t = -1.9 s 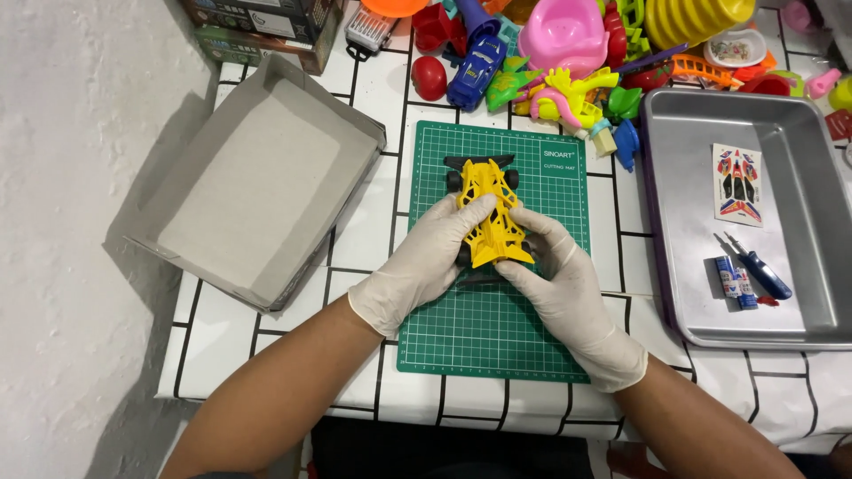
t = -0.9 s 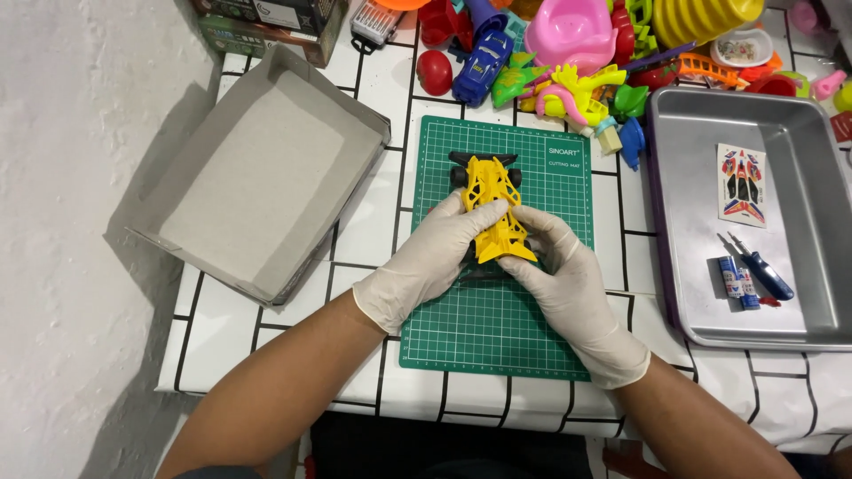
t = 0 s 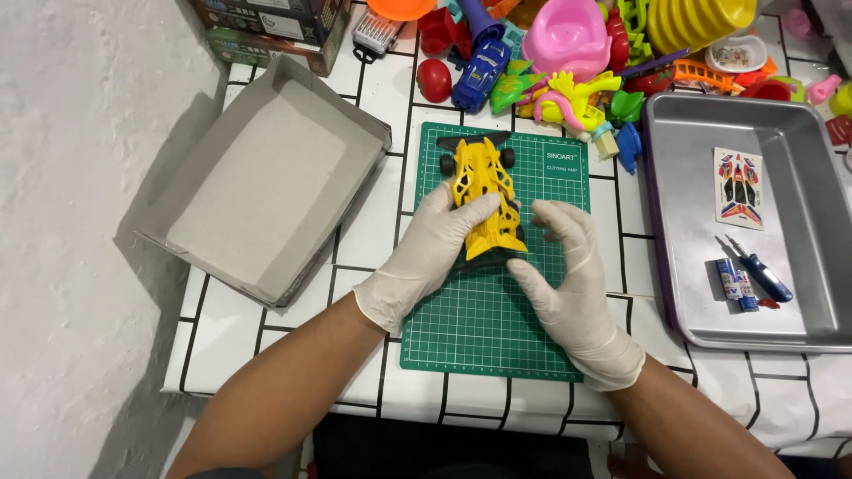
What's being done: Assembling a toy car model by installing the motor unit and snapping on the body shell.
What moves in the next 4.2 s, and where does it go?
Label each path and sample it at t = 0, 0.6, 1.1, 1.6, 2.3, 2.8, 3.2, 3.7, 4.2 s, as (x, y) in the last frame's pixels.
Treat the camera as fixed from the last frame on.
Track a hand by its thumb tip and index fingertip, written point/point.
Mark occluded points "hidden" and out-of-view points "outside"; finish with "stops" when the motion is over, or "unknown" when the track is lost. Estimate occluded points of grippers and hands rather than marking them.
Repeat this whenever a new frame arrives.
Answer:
yellow toy car with black chassis: (485, 200) (440, 166) (453, 149) (464, 146) (467, 159) (469, 163) (471, 165) (475, 163) (482, 160)
small black body clip: hidden (495, 170) (519, 154) hidden hidden hidden hidden hidden hidden
left hand: (511, 194)/(500, 181) (458, 152)/(454, 143) (462, 132)/(458, 136) (472, 115)/(462, 128) (481, 129)/(469, 145) (479, 137)/(468, 152) (478, 138)/(472, 154) (483, 137)/(480, 151) (490, 137)/(488, 145)
right hand: (508, 258)/(536, 200) (510, 184)/(505, 166) (521, 164)/(523, 155) (487, 199)/(492, 194) (482, 206)/(491, 198) (488, 198)/(490, 185) (489, 192)/(483, 193) (496, 187)/(480, 190) (501, 195)/(480, 202)

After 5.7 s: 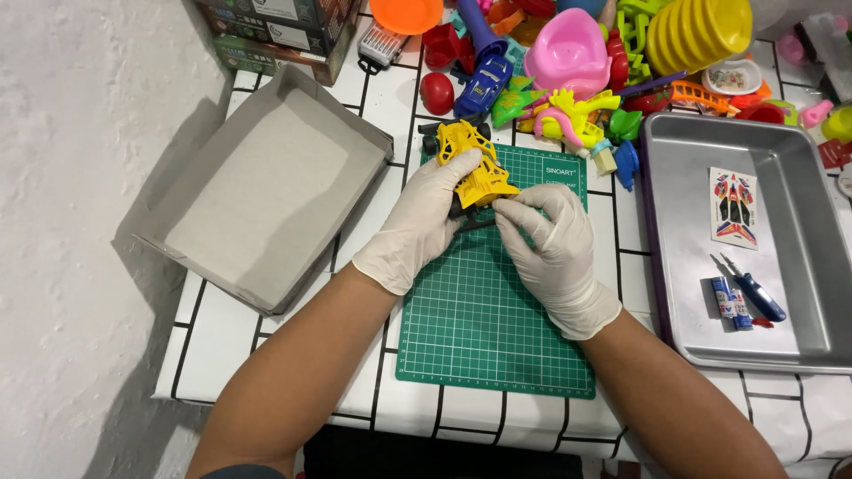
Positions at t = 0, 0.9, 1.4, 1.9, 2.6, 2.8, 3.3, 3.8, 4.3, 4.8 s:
yellow toy car with black chassis: (471, 165) (469, 161) (438, 130) (474, 151) (510, 209) (510, 210) (510, 210) (506, 202) (485, 182) (455, 152)
left hand: (482, 146)/(471, 150) (478, 141)/(473, 145) (439, 107)/(440, 106) (488, 135)/(483, 123) (539, 209)/(540, 193) (539, 213)/(541, 196) (536, 214)/(538, 197) (533, 198)/(534, 183) (506, 172)/(504, 162) (468, 128)/(460, 129)
right hand: (501, 208)/(500, 202) (486, 222)/(476, 204) (452, 224)/(452, 211) (501, 190)/(508, 182) (569, 170)/(583, 146) (570, 171)/(582, 147) (572, 171)/(582, 147) (564, 171)/(580, 163) (550, 185)/(545, 167) (499, 185)/(487, 162)

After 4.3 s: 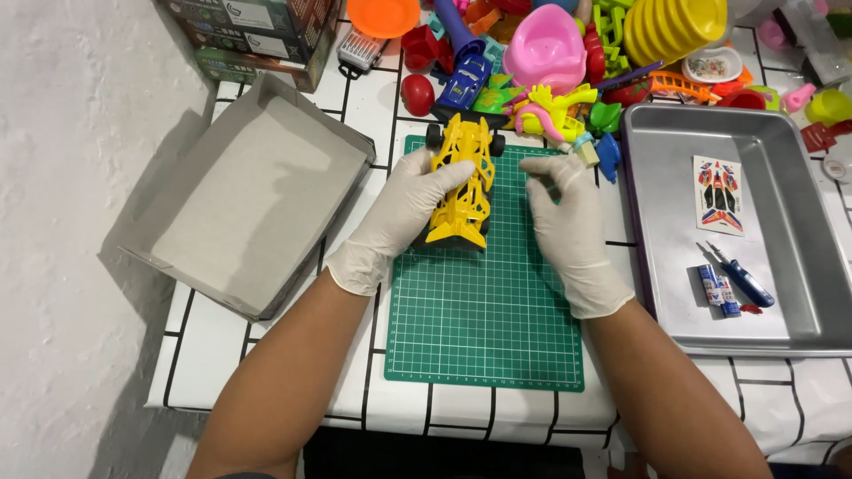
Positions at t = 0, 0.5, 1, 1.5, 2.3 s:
yellow toy car with black chassis: (463, 180) (433, 151) (461, 182) (475, 194) (477, 200)
left hand: (482, 169)/(481, 159) (442, 127)/(438, 129) (479, 169)/(475, 161) (499, 187)/(499, 180) (501, 198)/(504, 186)
right hand: (532, 179)/(525, 162) (483, 182)/(470, 160) (495, 191)/(494, 179) (532, 153)/(544, 132) (533, 158)/(543, 136)

